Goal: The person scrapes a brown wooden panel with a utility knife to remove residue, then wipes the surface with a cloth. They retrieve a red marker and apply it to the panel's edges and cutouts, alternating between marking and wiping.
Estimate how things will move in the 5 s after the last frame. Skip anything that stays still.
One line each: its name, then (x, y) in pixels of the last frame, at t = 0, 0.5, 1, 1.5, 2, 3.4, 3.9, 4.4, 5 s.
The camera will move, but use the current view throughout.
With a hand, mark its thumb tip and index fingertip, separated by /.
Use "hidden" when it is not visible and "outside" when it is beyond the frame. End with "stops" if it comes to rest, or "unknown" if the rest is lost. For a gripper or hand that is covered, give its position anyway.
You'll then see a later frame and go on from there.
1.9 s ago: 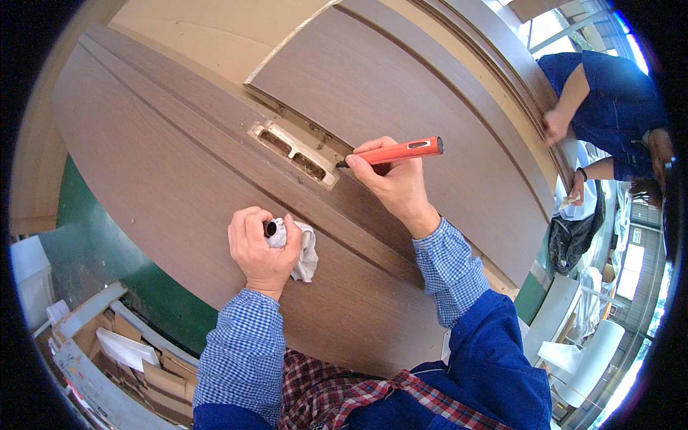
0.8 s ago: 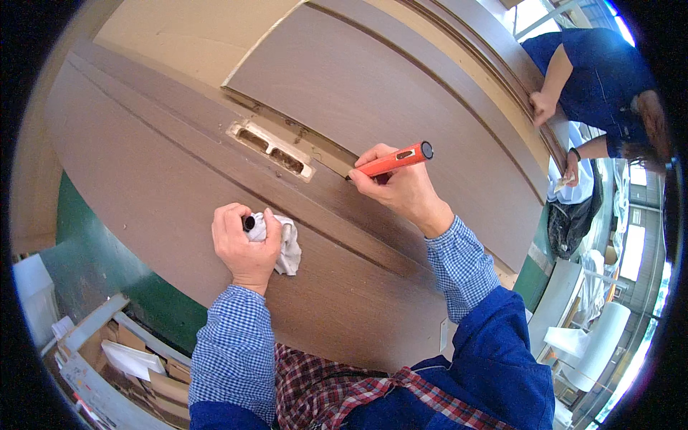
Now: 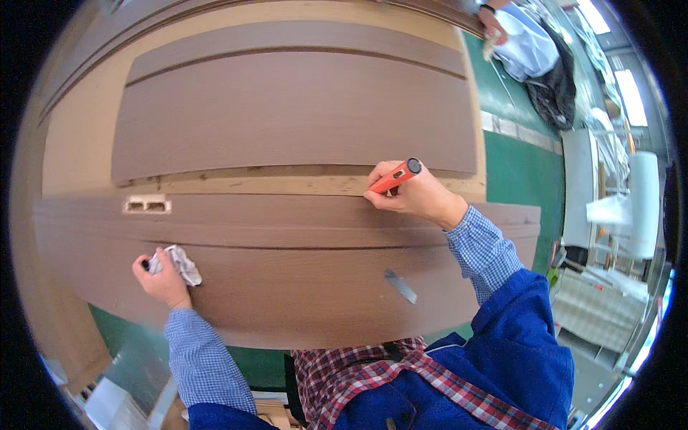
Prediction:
red marker: (393, 178) (499, 188) (543, 193) (544, 266) (541, 286) (511, 211) (506, 205) (516, 205) (503, 230)
white cloth: (182, 264) (380, 247) (408, 236) (490, 212) (509, 205) (417, 214) (420, 213) (419, 214) (419, 197)
black marker cap: (146, 264) (353, 244) (399, 232) (489, 207) (528, 215) (408, 200) (410, 200) (410, 203) (426, 194)
left hand: (159, 251)/(152, 260) (368, 232)/(358, 231) (414, 240)/(407, 222) (494, 213)/(493, 200) (520, 217)/(530, 210) (417, 198)/(413, 190) (418, 198)/(415, 191) (416, 199)/(414, 192) (414, 204)/(422, 189)
right hand: (370, 199)/(377, 189) (487, 201)/(489, 195) (532, 203)/(535, 202) (538, 249)/(540, 249) (540, 269)/(540, 268) (500, 205)/(503, 197) (496, 203)/(495, 196) (502, 203)/(502, 196) (484, 217)/(490, 212)

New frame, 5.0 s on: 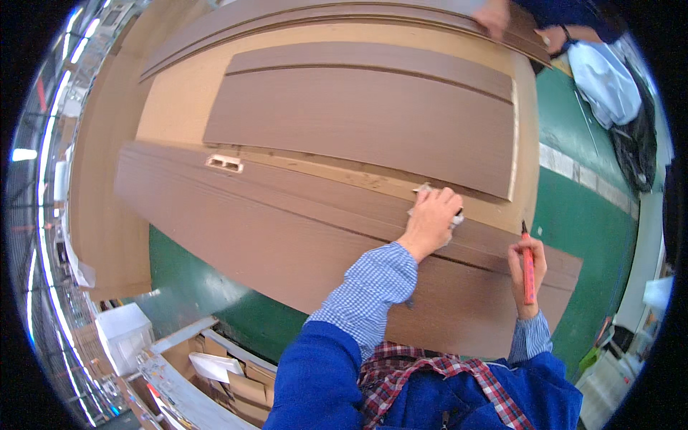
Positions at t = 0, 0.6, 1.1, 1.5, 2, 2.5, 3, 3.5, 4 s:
red marker: (528, 269) (422, 242) (399, 227) (407, 229) (413, 225) (419, 220) (389, 191) (159, 133) (147, 123)
white cloth: (451, 213) (305, 173) (254, 164) (306, 178) (183, 151) (235, 156) (185, 143) (138, 171) (135, 171)
black marker cap: (459, 212) (337, 176) (253, 157) (213, 153) (178, 152) (233, 148) (182, 134) (134, 176) (133, 178)
left hand: (446, 219)/(455, 205) (304, 176)/(304, 166) (258, 160)/(255, 153) (304, 175)/(304, 169) (185, 155)/(179, 151) (238, 157)/(229, 145) (181, 142)/(177, 136) (138, 173)/(132, 176) (135, 171)/(132, 177)
right hand: (512, 249)/(519, 246) (410, 217)/(420, 213) (398, 202)/(405, 198) (406, 203)/(412, 199) (409, 203)/(416, 197) (414, 197)/(422, 190) (380, 166)/(391, 159) (157, 136)/(158, 132) (142, 133)/(147, 132)

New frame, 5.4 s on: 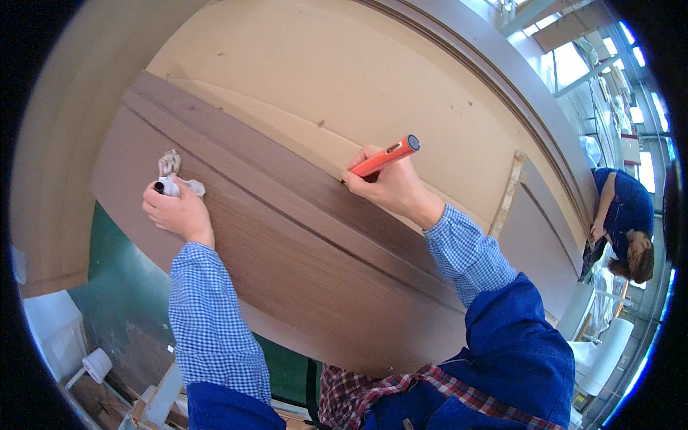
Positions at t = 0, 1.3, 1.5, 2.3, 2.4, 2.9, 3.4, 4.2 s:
red marker: (381, 160) (535, 300) (548, 355) (525, 410) (516, 406) (507, 407) (536, 329) (533, 332)
white cloth: (175, 177) (400, 314) (476, 377) (495, 414) (495, 411) (495, 409) (534, 293) (196, 112)
black marker cap: (159, 187) (390, 311) (478, 360) (501, 406) (501, 404) (530, 357) (552, 306) (550, 312)
left hand: (173, 175)/(155, 183) (405, 308)/(394, 304) (483, 365)/(484, 353) (496, 415)/(506, 403) (498, 412)/(504, 400) (496, 411)/(495, 406) (533, 302)/(540, 290) (190, 110)/(179, 99)
right hand: (350, 177)/(358, 176) (517, 304)/(518, 300) (534, 359)/(529, 353) (513, 420)/(518, 412) (515, 419)/(517, 404) (505, 413)/(506, 404) (529, 338)/(527, 331) (525, 334)/(528, 329)

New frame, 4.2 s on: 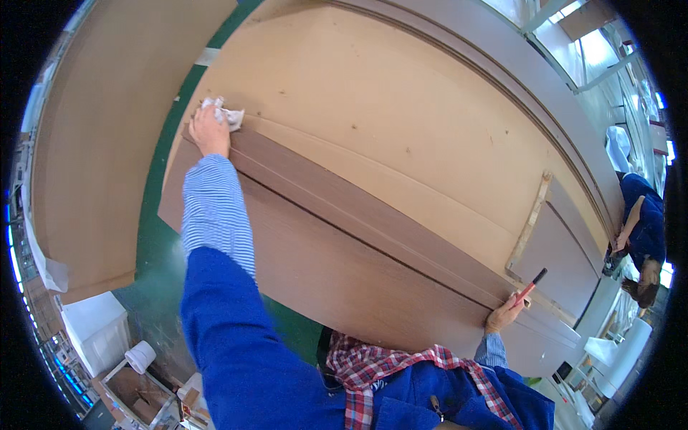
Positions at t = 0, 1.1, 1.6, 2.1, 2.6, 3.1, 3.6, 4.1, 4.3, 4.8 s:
red marker: (522, 296) (522, 294) (525, 295) (523, 295) (503, 283) (476, 260) (504, 327) (483, 362) (492, 363) (514, 371)
white cloth: (226, 114) (226, 113) (392, 209) (218, 111) (352, 203) (453, 236) (441, 231) (482, 246) (504, 261) (546, 292)
black marker cap: (540, 276) (540, 275) (541, 276) (540, 276) (518, 264) (494, 242) (521, 316) (498, 356) (506, 359) (523, 372)
left hand: (222, 113)/(214, 106) (221, 111)/(217, 107) (384, 212)/(389, 207) (214, 111)/(206, 106) (346, 202)/(351, 187) (455, 257)/(463, 250) (435, 238)/(445, 226) (474, 256)/(487, 251) (496, 269)/(506, 267) (536, 300)/(545, 300)
right hand: (514, 297)/(519, 293) (515, 295)/(519, 291) (516, 297)/(520, 293) (517, 297)/(519, 293) (494, 287)/(497, 285) (466, 265)/(470, 259) (496, 329)/(497, 322) (478, 362)/(477, 357) (488, 362)/(488, 357) (513, 369)/(511, 365)

